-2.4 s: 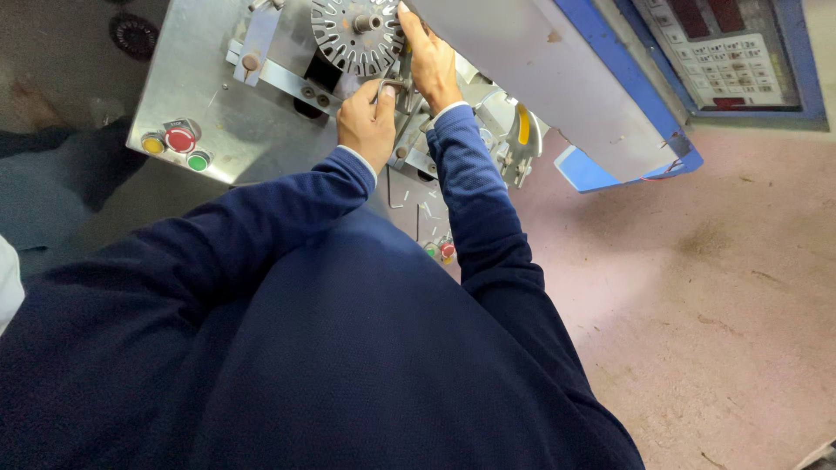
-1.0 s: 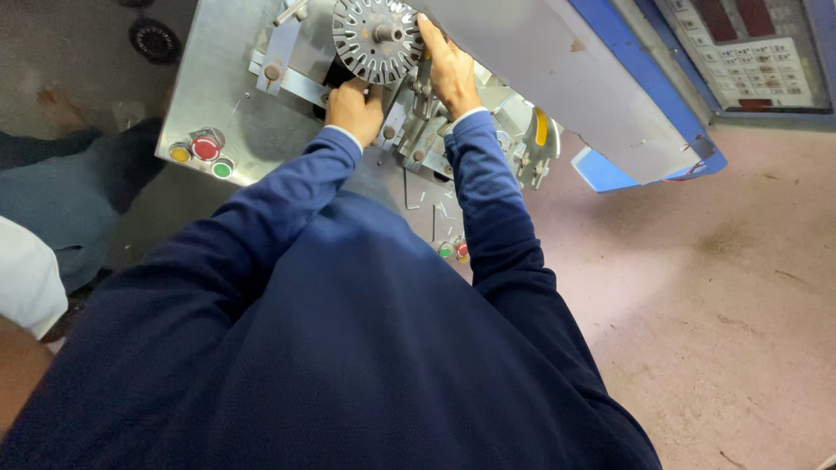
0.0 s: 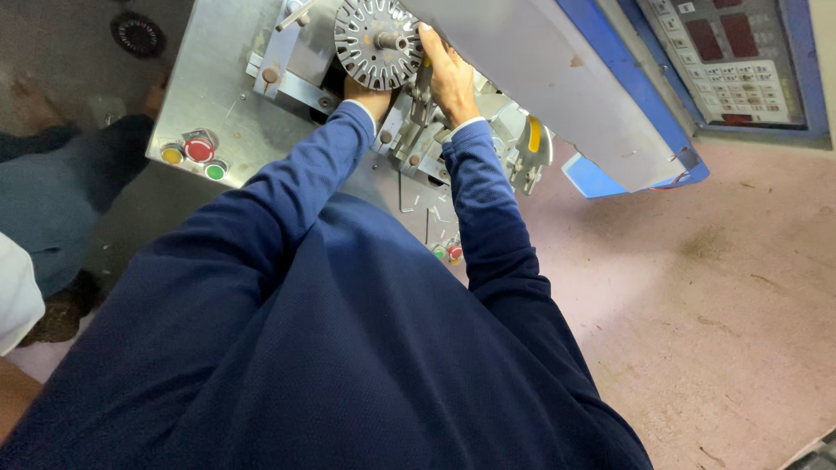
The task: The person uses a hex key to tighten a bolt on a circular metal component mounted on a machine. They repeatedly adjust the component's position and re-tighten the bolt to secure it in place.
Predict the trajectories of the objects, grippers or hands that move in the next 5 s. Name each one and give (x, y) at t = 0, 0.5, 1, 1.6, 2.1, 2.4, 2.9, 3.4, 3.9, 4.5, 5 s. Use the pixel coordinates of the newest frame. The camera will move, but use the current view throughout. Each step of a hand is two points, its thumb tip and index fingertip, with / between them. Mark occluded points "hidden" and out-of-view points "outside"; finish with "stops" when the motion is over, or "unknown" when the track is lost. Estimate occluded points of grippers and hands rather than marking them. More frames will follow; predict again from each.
long metal hex key: (389, 108) (385, 116) (377, 120) (374, 114) (386, 112) (391, 114) (378, 117) (401, 122) (408, 122) (402, 108) (403, 122)
left hand: (392, 69)/(393, 60) (386, 73)/(386, 60) (388, 67)/(388, 53) (371, 92)/(387, 74) (376, 92)/(385, 84) (365, 90)/(370, 86) (356, 90)/(366, 84) (374, 93)/(393, 83) (372, 110)/(388, 101) (373, 103)/(392, 97) (389, 105)/(399, 98)
right hand: (429, 34)/(423, 25) (437, 63)/(422, 34) (428, 37)/(420, 28) (430, 54)/(417, 25) (403, 115)/(397, 133) (390, 118)/(386, 137) (368, 130)/(373, 152) (392, 139)/(391, 144) (404, 122)/(392, 138) (382, 131)/(382, 134) (376, 133)/(401, 152)

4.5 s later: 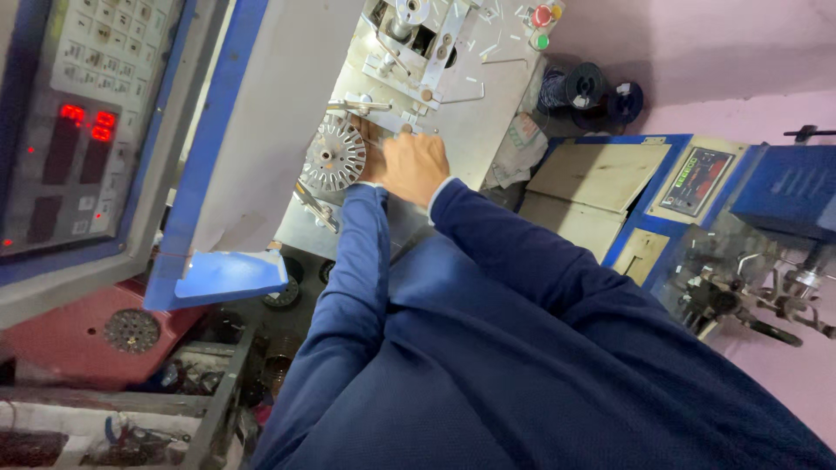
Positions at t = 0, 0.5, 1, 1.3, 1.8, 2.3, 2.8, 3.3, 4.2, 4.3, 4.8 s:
long metal hex key: (376, 146) (389, 139) (384, 137) (394, 141) (390, 155) (389, 160) (381, 163) (382, 163) (377, 152) stops
left hand: (381, 139)/(373, 119) (377, 143)/(371, 128) (387, 146)/(390, 142) (379, 142)/(384, 136) (352, 136)/(353, 121) (344, 131)/(348, 113) (369, 136)/(367, 116) (348, 128)/(346, 110) (375, 145)/(380, 130) (363, 142)/(373, 128) (358, 143)/(364, 125)
right hand: (398, 165)/(400, 163) (400, 167)/(416, 138) (401, 168)/(409, 128) (404, 172)/(412, 146) (412, 168)/(408, 161) (407, 172)/(408, 171) (390, 172)/(395, 174) (391, 172)/(396, 174) (391, 167)/(393, 168) stops

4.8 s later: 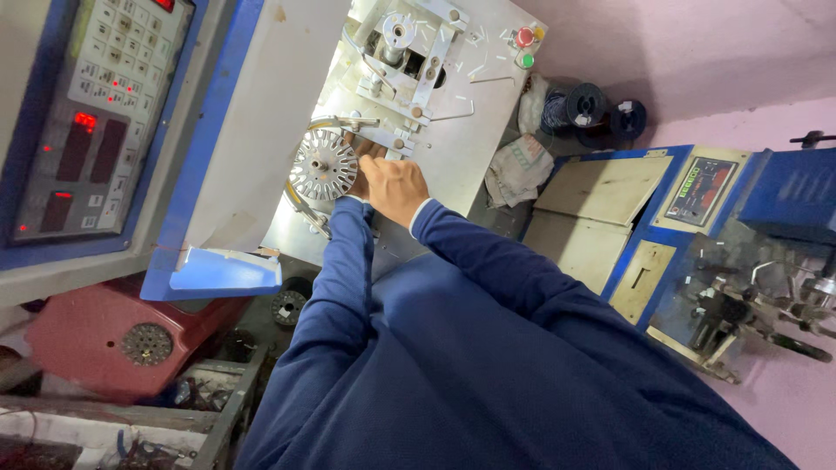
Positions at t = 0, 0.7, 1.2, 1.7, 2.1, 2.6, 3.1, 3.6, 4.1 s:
long metal hex key: (358, 158) (369, 160) (364, 157) (372, 156) (372, 159) (369, 157) (379, 165) (371, 167) (435, 172)
left hand: (352, 152)/(358, 136) (348, 146)/(351, 132) (352, 145)/(361, 133) (348, 149)/(349, 134) (390, 165)/(372, 147) (393, 166)/(370, 147) (389, 166)/(378, 163) (372, 223)/(368, 217) (282, 209)/(264, 206)
right hand: (370, 172)/(373, 172) (386, 173)/(388, 172) (372, 167)/(380, 172) (390, 167)/(395, 167) (396, 167)/(413, 144) (396, 167)/(404, 137) (389, 177)/(388, 165) (390, 182)/(387, 175) (450, 188)/(449, 182)

